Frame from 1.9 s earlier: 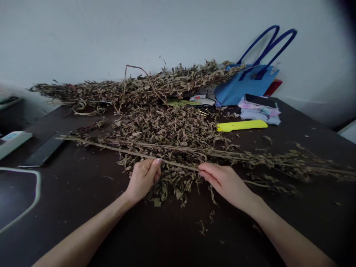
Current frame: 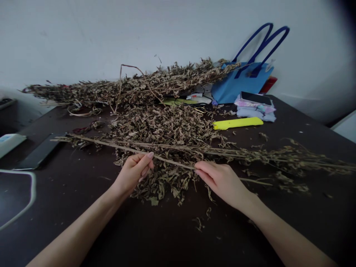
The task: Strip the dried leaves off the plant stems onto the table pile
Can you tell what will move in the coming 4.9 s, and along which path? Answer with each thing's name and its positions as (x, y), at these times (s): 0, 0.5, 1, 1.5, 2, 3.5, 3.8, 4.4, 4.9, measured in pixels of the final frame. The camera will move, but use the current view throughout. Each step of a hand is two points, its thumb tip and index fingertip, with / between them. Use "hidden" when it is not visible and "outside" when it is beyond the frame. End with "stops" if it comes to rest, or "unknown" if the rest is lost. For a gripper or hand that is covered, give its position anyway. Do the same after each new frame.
long dried plant stem: (178, 164) (181, 164) (182, 164) (182, 166) (181, 164) (176, 158) (176, 156) (176, 156) (180, 137)
left hand: (155, 153)/(153, 168) (155, 153)/(159, 162) (157, 156)/(161, 154) (154, 158)/(161, 155) (153, 159)/(160, 156) (148, 159)/(155, 153) (145, 157)/(152, 151) (145, 155)/(152, 146) (154, 163)/(160, 158)
right hand: (198, 171)/(195, 172) (198, 170)/(195, 170) (199, 169)/(196, 170) (196, 171)/(193, 173) (198, 170)/(194, 171) (226, 153)/(216, 150) (231, 152)/(222, 151) (218, 166)/(214, 168) (227, 157)/(223, 159)

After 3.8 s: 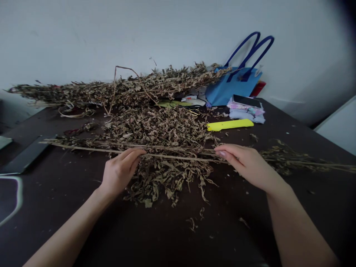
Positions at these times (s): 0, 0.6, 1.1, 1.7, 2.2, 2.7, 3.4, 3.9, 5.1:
long dried plant stem: (170, 157) (170, 157) (174, 139) (166, 157) (157, 157) (147, 155) (134, 155) (135, 142) (132, 154)
left hand: (139, 158)/(146, 152) (139, 157)/(147, 148) (148, 165)/(154, 159) (151, 158)/(151, 152) (147, 156)/(149, 154) (152, 160)/(152, 160) (150, 159)/(150, 169) (156, 167)/(155, 171) (146, 155)/(149, 164)
right hand: (222, 153)/(214, 151) (210, 166)/(207, 168) (218, 158)/(215, 159) (205, 166)/(203, 170) (201, 171)/(197, 169) (197, 172)/(195, 174) (191, 175)/(195, 184) (194, 170)/(196, 178) (192, 174)/(188, 174)

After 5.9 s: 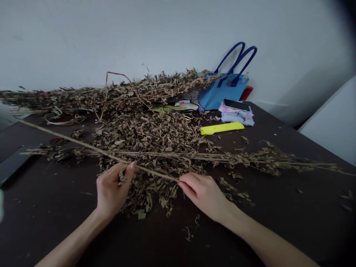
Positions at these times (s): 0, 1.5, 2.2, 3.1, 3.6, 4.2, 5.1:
long dried plant stem: (120, 159) (116, 154) (109, 156) (124, 143) (127, 145) (126, 152) (107, 178)
left hand: (135, 167)/(137, 171) (124, 156)/(128, 152) (127, 159)/(130, 165) (136, 166)/(141, 167) (143, 177)/(148, 174) (153, 185)/(158, 174) (160, 183)/(162, 185)
right hand: (183, 184)/(180, 186) (186, 177)/(183, 181) (187, 177)/(186, 186) (192, 171)/(191, 176) (193, 170)/(191, 173) (191, 173)/(188, 175) (175, 193)/(173, 187)

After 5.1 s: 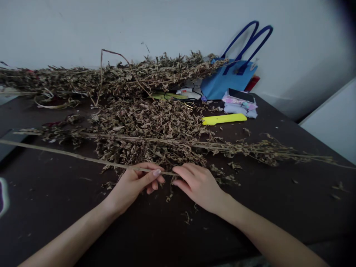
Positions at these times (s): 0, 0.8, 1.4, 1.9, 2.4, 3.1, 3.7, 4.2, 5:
long dried plant stem: (106, 163) (93, 154) (86, 142) (88, 137) (84, 146) (83, 152) (86, 150) (86, 153) (86, 153)
left hand: (161, 170)/(163, 172) (155, 164)/(158, 165) (153, 164)/(152, 175) (152, 165)/(155, 170) (158, 168)/(161, 166) (158, 169)/(153, 185) (161, 172)/(159, 168) (154, 162)/(152, 172) (151, 159)/(151, 166)
right hand: (176, 180)/(174, 175) (183, 169)/(180, 170) (181, 173)/(180, 179) (183, 173)/(184, 184) (178, 178)/(176, 188) (178, 177)/(183, 189) (182, 172)/(178, 173) (187, 172)/(177, 162) (191, 165)/(188, 166)

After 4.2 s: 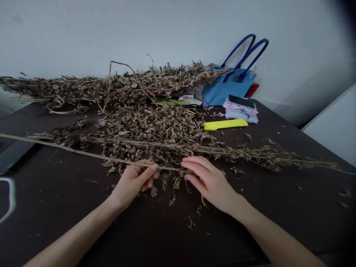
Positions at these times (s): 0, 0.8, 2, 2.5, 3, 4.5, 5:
long dried plant stem: (97, 156) (97, 156) (97, 155) (97, 162) (97, 160) (103, 154) (105, 155)
left hand: (158, 166)/(157, 175) (155, 162)/(155, 169) (164, 173)/(159, 182) (161, 168)/(158, 179) (156, 163)/(153, 169) (160, 168)/(161, 172) (161, 168)/(161, 172)
right hand: (190, 176)/(181, 165) (194, 169)/(191, 170) (190, 170)/(185, 170) (185, 178)/(183, 166) (206, 159)/(198, 159) (187, 178)/(183, 176) (187, 180)/(181, 170)

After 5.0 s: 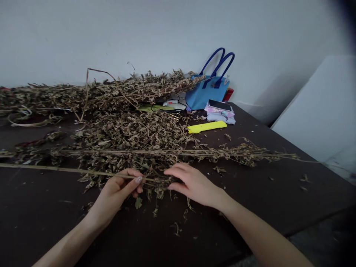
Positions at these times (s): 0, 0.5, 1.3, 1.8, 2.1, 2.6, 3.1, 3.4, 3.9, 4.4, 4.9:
long dried plant stem: (78, 171) (78, 170) (78, 170) (76, 168) (75, 164) (74, 166) (73, 167) (74, 165) (73, 162) (74, 155) (74, 160)
right hand: (171, 186)/(165, 176) (195, 155)/(192, 152) (173, 175)/(170, 171) (166, 185)/(164, 180) (166, 185)/(166, 185) (167, 184)/(166, 186) (166, 185)/(166, 188) (167, 182)/(166, 184) (166, 182)/(166, 184) (164, 185)/(165, 188) (167, 180)/(167, 182)

